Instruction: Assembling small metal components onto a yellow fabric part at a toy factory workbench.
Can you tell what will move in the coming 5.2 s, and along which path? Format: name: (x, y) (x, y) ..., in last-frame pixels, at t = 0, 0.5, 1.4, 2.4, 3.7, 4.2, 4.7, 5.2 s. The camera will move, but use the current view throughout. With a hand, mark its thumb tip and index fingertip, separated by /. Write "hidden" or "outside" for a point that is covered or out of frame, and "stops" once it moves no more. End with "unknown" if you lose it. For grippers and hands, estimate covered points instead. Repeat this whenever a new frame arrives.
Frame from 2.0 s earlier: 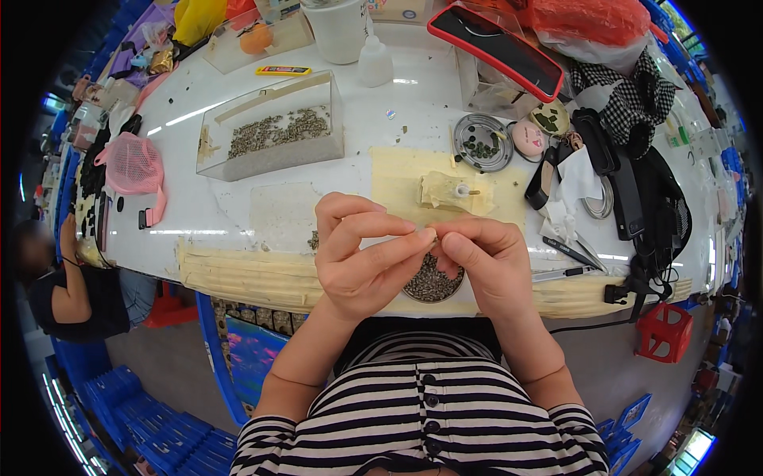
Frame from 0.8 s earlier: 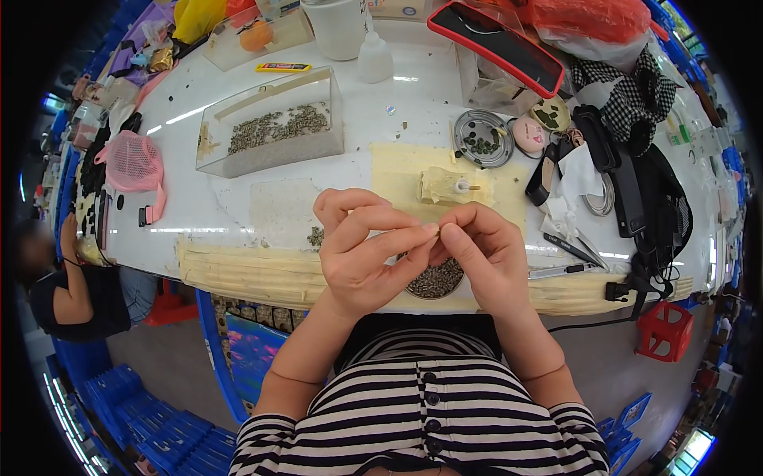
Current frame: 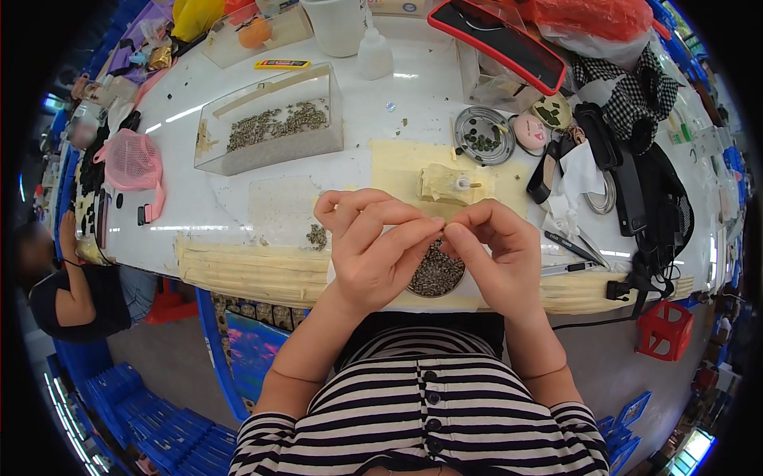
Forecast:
right hand: (447, 232)/(451, 229) (448, 222)/(436, 233) (444, 226)/(451, 219) (447, 227)/(451, 220) (450, 224)/(442, 228) (443, 228)/(448, 224) (444, 227)/(449, 217) (452, 225)/(437, 233)

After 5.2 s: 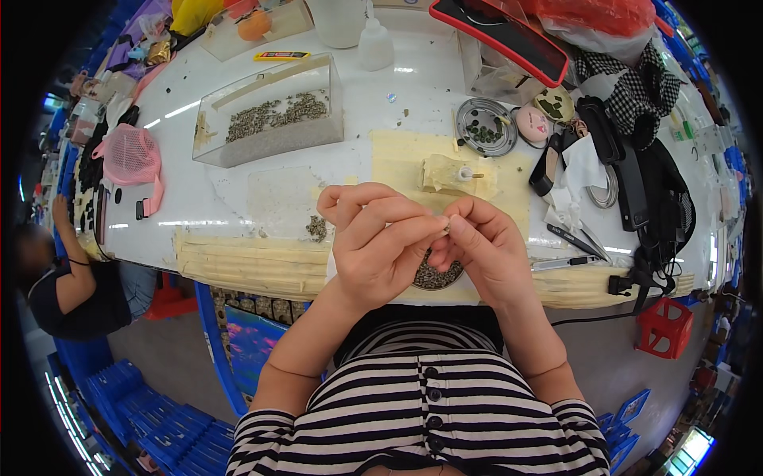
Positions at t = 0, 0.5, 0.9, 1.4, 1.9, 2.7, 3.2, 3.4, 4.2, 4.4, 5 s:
small metal component: (446, 228) (444, 212) (435, 210) (447, 219) (448, 221) (436, 214) (445, 212) (446, 214) (445, 215) (440, 212) (448, 218)
left hand: (432, 232)/(436, 224) (428, 217)/(433, 211) (420, 215)/(426, 203) (425, 226)/(435, 214) (429, 228)/(435, 219) (422, 217)/(427, 209) (424, 219)/(433, 209) (424, 223)/(436, 212) (431, 218)/(430, 212) (427, 216)/(429, 211) (429, 224)/(438, 215)
right hand: (454, 216)/(439, 224) (448, 220)/(447, 216) (442, 219)/(444, 205) (451, 216)/(448, 218) (453, 214)/(445, 217) (442, 220)/(445, 213) (448, 215)/(452, 213) (449, 219)/(454, 216) (448, 218)/(445, 216) (441, 223)/(448, 209) (452, 218)/(453, 218)

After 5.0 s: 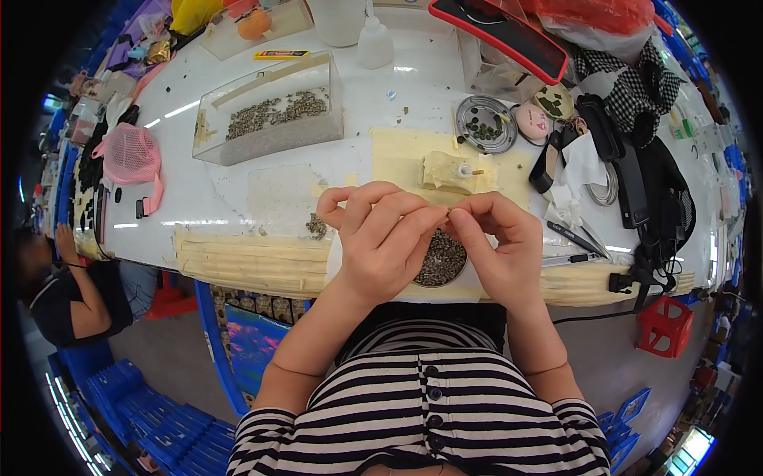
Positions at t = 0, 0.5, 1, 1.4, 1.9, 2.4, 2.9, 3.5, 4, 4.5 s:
small metal component: (448, 215) (449, 218) (448, 219) (434, 209) (446, 215) (447, 218) (431, 204) (446, 210) stops
left hand: (429, 221)/(438, 212) (429, 225)/(436, 215) (425, 226)/(435, 215) (420, 211)/(425, 203) (423, 226)/(435, 210) (426, 229)/(435, 218) (418, 208)/(423, 197) (424, 220)/(433, 210) (433, 213)/(434, 210) (432, 215)/(434, 208)
right hand: (453, 215)/(453, 215) (457, 209)/(446, 214) (454, 211)/(446, 212) (440, 218)/(444, 211) (451, 215)/(449, 216) (454, 210)/(442, 215) (438, 213)/(441, 202) (453, 207)/(446, 211) stops

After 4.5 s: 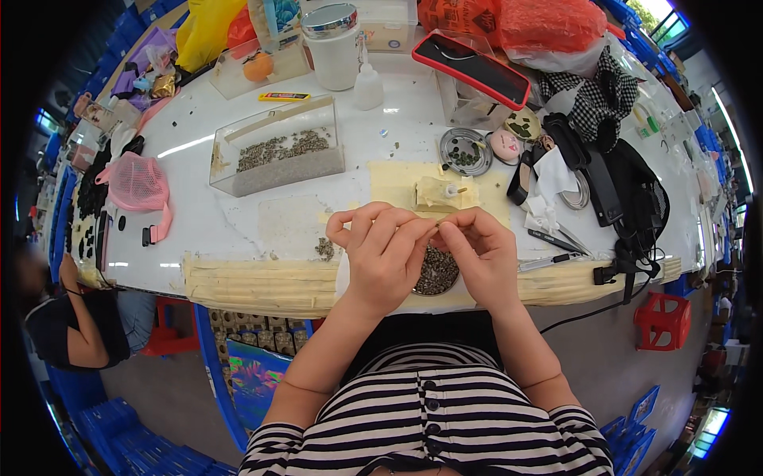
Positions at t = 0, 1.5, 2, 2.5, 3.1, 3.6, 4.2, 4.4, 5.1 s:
small metal component: (438, 225) (422, 220) (431, 224) (435, 226) (434, 228) (435, 229) (436, 228) (429, 226) (429, 228)
right hand: (443, 229)/(440, 226) (433, 233)/(432, 216) (437, 240)/(432, 218) (439, 239)/(435, 220) (436, 238)/(435, 222) (437, 241)/(435, 225) (439, 241)/(441, 223) (433, 237)/(433, 219) (428, 235)/(435, 217)

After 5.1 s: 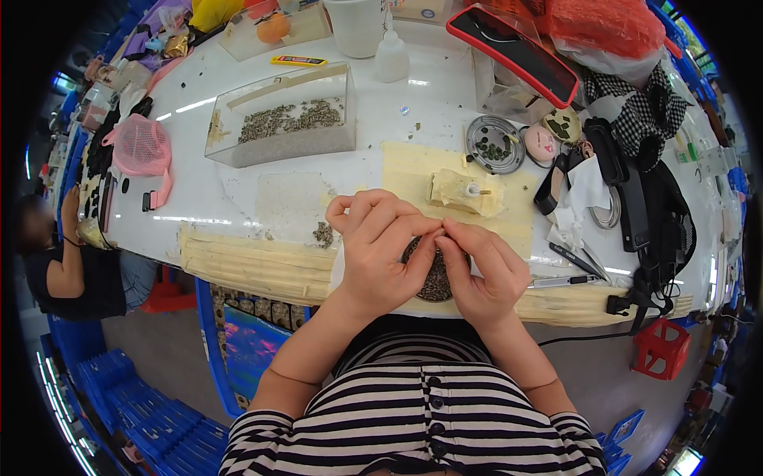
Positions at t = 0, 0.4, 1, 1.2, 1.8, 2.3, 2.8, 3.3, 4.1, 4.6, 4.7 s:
small metal component: (442, 228) (450, 230) (454, 238) (453, 245) (452, 238) (451, 236) (452, 244) stops
left hand: (431, 232)/(433, 229) (438, 239)/(444, 232) (439, 246)/(446, 237) (438, 245)/(444, 241) (440, 242)/(442, 238) (440, 241)/(442, 238) (438, 250)/(443, 243) (436, 240)/(441, 236) (439, 250)/(444, 243) stops
right hand: (440, 235)/(451, 218) (450, 236)/(451, 233) (456, 239)/(444, 240) (459, 240)/(446, 243) (455, 239)/(453, 241) (455, 237)/(460, 237) (455, 241)/(450, 244) (455, 238)/(459, 239) unknown

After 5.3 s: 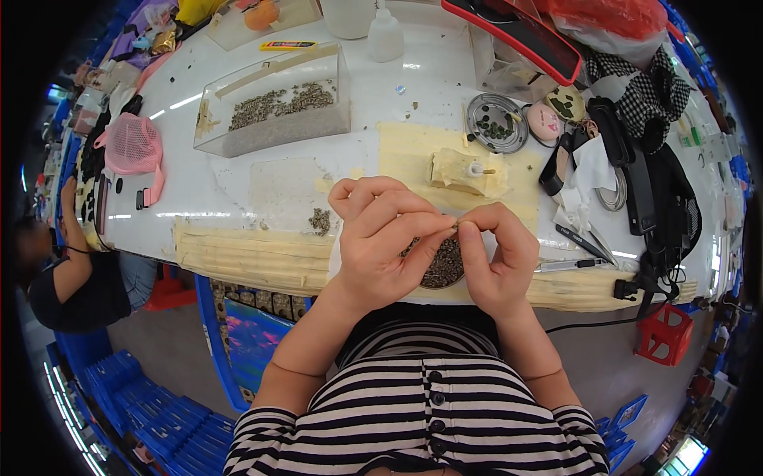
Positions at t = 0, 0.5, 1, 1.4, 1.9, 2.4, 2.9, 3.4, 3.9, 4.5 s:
small metal component: (457, 225) (445, 240) (401, 237) (329, 227) (331, 209) hidden hidden hidden hidden hidden
left hand: (438, 229)/(445, 222) (432, 247)/(436, 240) (386, 244)/(389, 233) (322, 236)/(317, 227) (319, 219)/(317, 206) (281, 94)/(289, 101) (295, 116)/(288, 131) (283, 147)/(289, 135) (282, 131)/(288, 124) (276, 114)/(280, 107)
right hand: (460, 222)/(464, 226) (465, 222)/(467, 223) (471, 225)/(470, 228) (467, 227)/(467, 230) (463, 228)/(464, 231) (460, 227)/(460, 232) (446, 233)/(449, 235) (444, 235)/(448, 237) stops

